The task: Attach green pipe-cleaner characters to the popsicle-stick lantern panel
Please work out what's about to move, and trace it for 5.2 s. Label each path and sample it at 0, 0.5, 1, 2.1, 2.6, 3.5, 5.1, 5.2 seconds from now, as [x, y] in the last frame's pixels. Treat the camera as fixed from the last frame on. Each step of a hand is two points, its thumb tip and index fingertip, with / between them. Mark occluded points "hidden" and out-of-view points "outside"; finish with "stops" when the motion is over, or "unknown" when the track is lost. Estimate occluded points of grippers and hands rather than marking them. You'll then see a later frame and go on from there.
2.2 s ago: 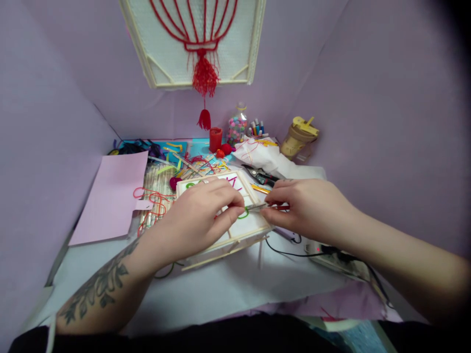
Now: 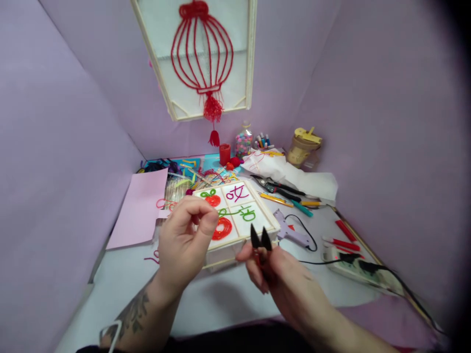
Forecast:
orange-handled thread snips: [263, 252] [250, 264] [246, 261] [311, 250] [312, 246] [319, 245] [285, 251] [286, 251]
short green pipe-cleaner piece: [223, 213] [229, 227] [224, 229] hidden hidden hidden hidden hidden
left hand: [212, 211]/[214, 218] [215, 223]/[216, 229] [208, 225]/[210, 230] [226, 192]/[223, 200] [252, 208]/[245, 218] [252, 211]/[244, 218] [204, 225]/[202, 236] [204, 228]/[205, 238]
right hand: [273, 247]/[240, 260] [248, 244]/[237, 272] [242, 242]/[239, 273] [288, 253]/[287, 247] [290, 245]/[287, 242] [296, 247]/[293, 242] [277, 233]/[265, 235] [277, 232]/[263, 233]

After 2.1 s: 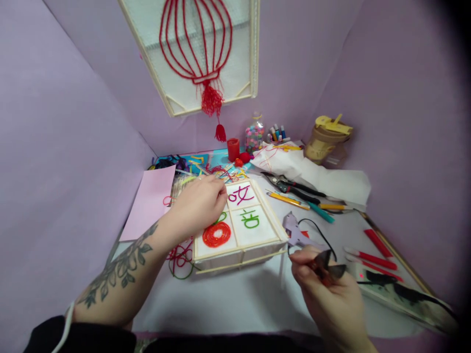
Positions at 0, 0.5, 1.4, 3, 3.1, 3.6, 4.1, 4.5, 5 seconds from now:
orange-handled thread snips: [325, 268] [326, 264] [335, 264] [289, 269] [290, 269] [287, 265] [292, 264] [291, 262] [291, 260]
left hand: [226, 194]/[224, 202] [252, 214]/[244, 225] [254, 217]/[244, 224] [192, 234]/[189, 247] [194, 237]/[192, 249] [201, 240]/[199, 253] [199, 239]/[195, 253] [200, 238]/[191, 253] [200, 237]/[190, 252]
right hand: [295, 267]/[295, 260] [298, 259]/[295, 255] [305, 262]/[302, 256] [281, 245]/[266, 246] [281, 244]/[264, 244] [276, 242]/[258, 243] [271, 240]/[261, 242] [280, 237]/[272, 241] [278, 240]/[268, 244]

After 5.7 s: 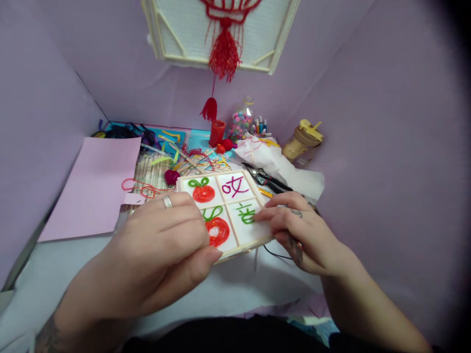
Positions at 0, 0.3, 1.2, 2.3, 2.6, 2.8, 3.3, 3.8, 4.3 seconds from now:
orange-handled thread snips: [295, 250] [307, 248] [293, 244] [293, 241] [296, 232] [293, 234] [289, 252] [273, 279] [279, 286]
left hand: [205, 242]/[195, 265] [206, 243]/[194, 263] [204, 242]/[194, 262] [205, 241]/[196, 261] [204, 241]/[195, 261] [204, 240]/[194, 262] [204, 242]/[192, 265] [204, 242]/[192, 262] [253, 318]/[248, 218]
right hand: [278, 233]/[272, 236] [280, 229]/[275, 233] [277, 227]/[270, 233] [275, 230]/[270, 235] [278, 223]/[274, 230] [274, 224]/[270, 231] [268, 237]/[264, 243] [264, 250]/[258, 249] [267, 251]/[260, 249]

